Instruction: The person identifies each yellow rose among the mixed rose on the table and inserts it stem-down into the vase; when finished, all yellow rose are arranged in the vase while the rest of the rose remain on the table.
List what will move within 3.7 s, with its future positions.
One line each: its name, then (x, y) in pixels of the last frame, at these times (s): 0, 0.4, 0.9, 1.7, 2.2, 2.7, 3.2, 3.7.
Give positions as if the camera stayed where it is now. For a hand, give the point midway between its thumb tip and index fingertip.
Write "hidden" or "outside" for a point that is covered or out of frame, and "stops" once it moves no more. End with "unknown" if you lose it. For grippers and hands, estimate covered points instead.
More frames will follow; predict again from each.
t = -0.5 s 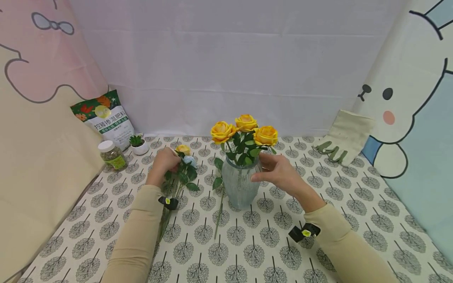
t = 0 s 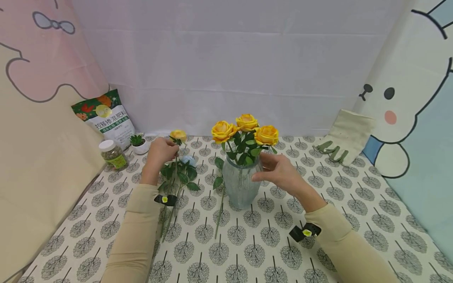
yellow rose: (177, 153) (179, 142) (161, 117) (144, 110) (153, 116) (172, 119) (193, 122) (212, 126)
left hand: (176, 148) (179, 134) (157, 113) (152, 111) (162, 117) (179, 120) (200, 124) (215, 131)

